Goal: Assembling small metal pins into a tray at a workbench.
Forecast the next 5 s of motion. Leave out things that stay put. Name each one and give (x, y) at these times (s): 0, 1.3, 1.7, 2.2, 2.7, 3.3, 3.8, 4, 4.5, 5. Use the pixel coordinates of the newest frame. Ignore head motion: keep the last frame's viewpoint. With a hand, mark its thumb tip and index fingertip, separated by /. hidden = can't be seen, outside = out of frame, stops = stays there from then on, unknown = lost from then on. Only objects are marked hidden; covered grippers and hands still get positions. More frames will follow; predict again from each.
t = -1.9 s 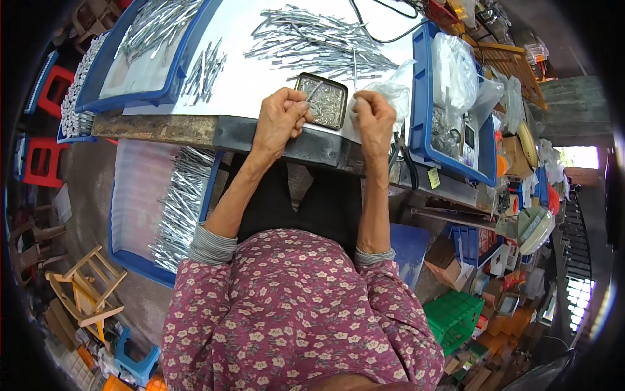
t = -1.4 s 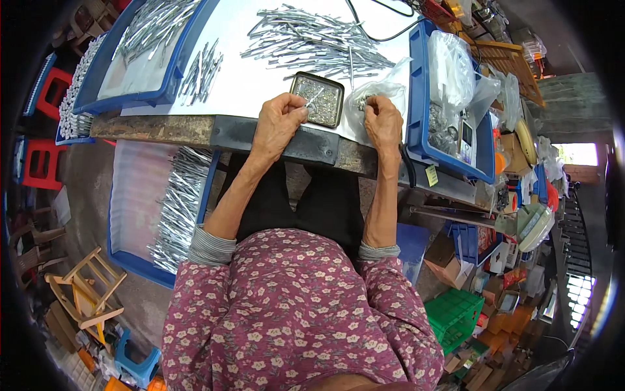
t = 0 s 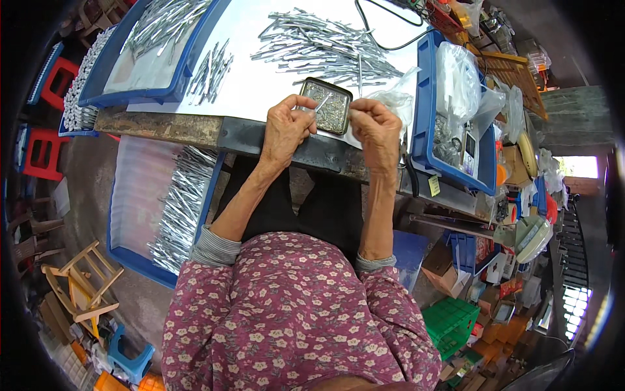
thin silver metal strip: (321, 104) (318, 105) (317, 109) (320, 105) (318, 101) (321, 101) (325, 99) (325, 98) (305, 91) hidden
left hand: (316, 113)/(317, 108) (310, 116)/(313, 111) (310, 117)/(313, 111) (314, 116)/(316, 110) (309, 112)/(314, 107) (316, 109)/(319, 104) (316, 112)/(316, 110) (313, 112)/(313, 111) (290, 100)/(293, 97) (211, 72)/(214, 64)
right hand: (356, 111)/(354, 106) (320, 113)/(325, 106) (322, 113)/(329, 106) (323, 111)/(334, 99) (322, 107)/(327, 98) (330, 99)/(325, 96) (319, 102)/(332, 90) (323, 102)/(332, 89) (328, 98)/(327, 88) (333, 117)/(333, 110)

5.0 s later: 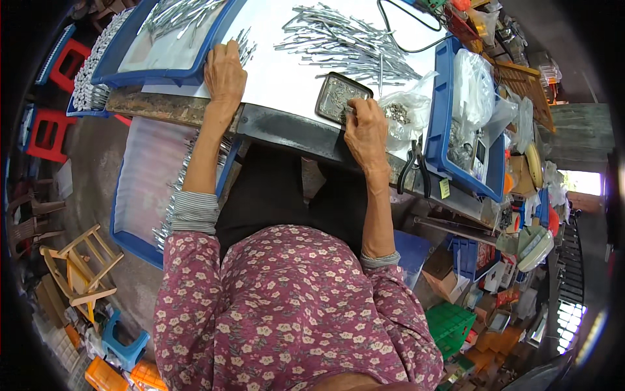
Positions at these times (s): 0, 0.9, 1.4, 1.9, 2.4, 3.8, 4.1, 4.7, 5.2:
thin silver metal strip: hidden hidden hidden (314, 54) (329, 67) (347, 95) (345, 98) (343, 101) (341, 103)
left hand: (232, 59)/(236, 51) (319, 65)/(323, 61) (300, 73)/(306, 68) (299, 71)/(301, 65) (319, 81)/(320, 89) (336, 106)/(340, 101) (337, 105)/(339, 101) (338, 111)/(339, 109) (336, 111)/(336, 109)

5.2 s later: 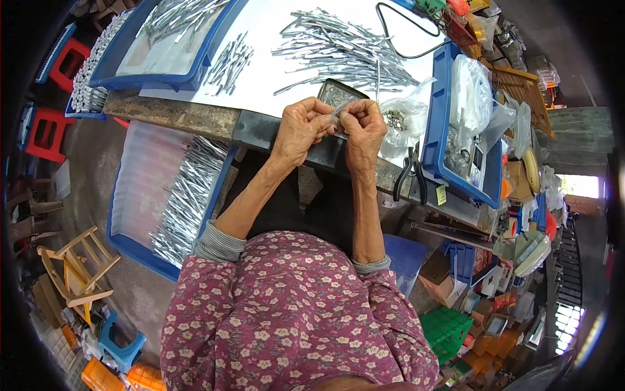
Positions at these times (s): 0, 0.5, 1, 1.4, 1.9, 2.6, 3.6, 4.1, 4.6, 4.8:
right hand: (345, 112)/(352, 111) (346, 114)/(351, 110) (354, 114)/(356, 103) (354, 96)/(347, 98) (347, 97)/(343, 101) (414, 118)/(410, 116) (391, 118)/(395, 116) stops

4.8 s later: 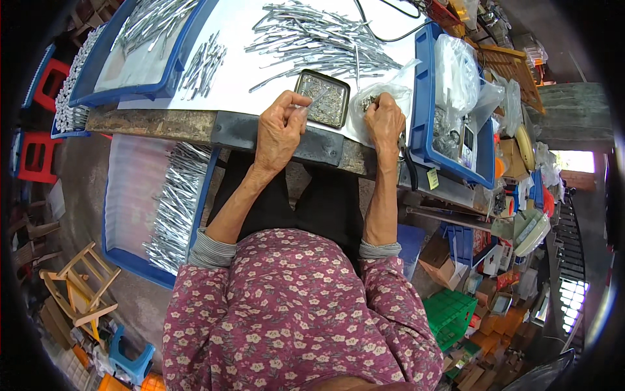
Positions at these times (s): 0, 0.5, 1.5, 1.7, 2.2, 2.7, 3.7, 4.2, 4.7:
thin silver metal strip: (315, 99) (315, 99) (311, 96) (311, 96) (315, 98) (315, 99) (311, 91) (311, 87) (312, 86)
left hand: (305, 110)/(310, 107) (303, 110)/(308, 107) (304, 106)/(306, 100) (303, 106)/(305, 103) (305, 107)/(307, 104) (305, 107)/(308, 103) (298, 102)/(301, 99) (301, 96)/(305, 94) (306, 94)/(310, 92)
right hand: (375, 105)/(380, 107) (379, 102)/(382, 105) (316, 107)/(321, 101) (316, 107)/(322, 102) (317, 107)/(323, 102) (319, 106)/(330, 98) (315, 98)/(322, 84) (317, 93)/(316, 87) (322, 86)/(319, 84)

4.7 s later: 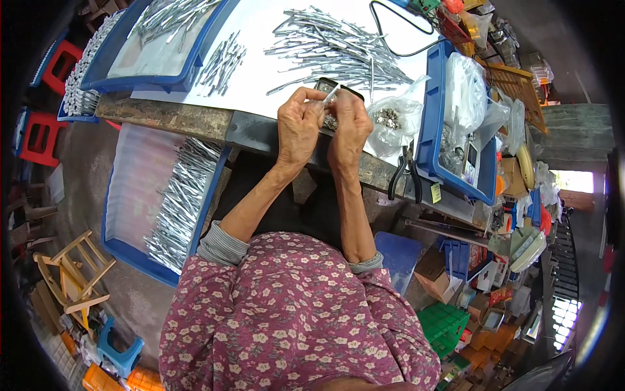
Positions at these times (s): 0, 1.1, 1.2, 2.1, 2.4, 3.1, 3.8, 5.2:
thin silver metal strip: (330, 95) (337, 99) (342, 99) (344, 101) (319, 92) hidden hidden hidden
left hand: (324, 102)/(327, 101) (325, 111)/(326, 111) (329, 112)/(328, 113) (329, 111)/(327, 114) (306, 95)/(307, 97) (245, 87)/(252, 74) (395, 327)/(416, 314) (412, 320)/(399, 324)
right hand: (340, 96)/(337, 93) (335, 102)/(348, 91) (341, 101)/(350, 92) (340, 103)/(351, 90) (337, 97)/(340, 85) (360, 130)/(362, 113) (352, 152)/(355, 137) (323, 163)/(321, 148)

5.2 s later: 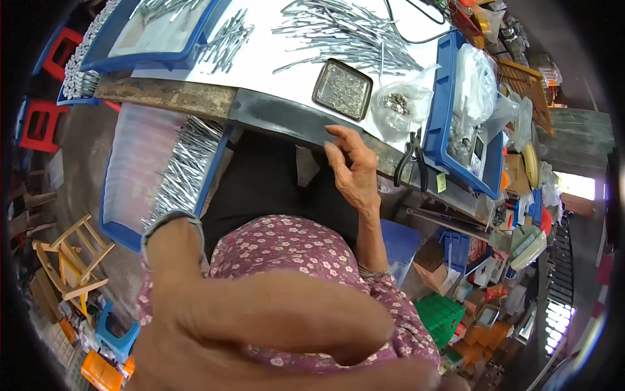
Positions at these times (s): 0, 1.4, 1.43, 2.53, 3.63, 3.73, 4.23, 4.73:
left hand: (430, 321)/(415, 325) outside outside outside outside outside outside/(402, 386) outside
right hand: (328, 145)/(327, 129) (309, 161)/(308, 146) (310, 160)/(309, 146) (309, 160)/(309, 146) (348, 158)/(345, 142) (347, 158)/(345, 141) (574, 253)/(593, 213) (573, 303)/(582, 287)

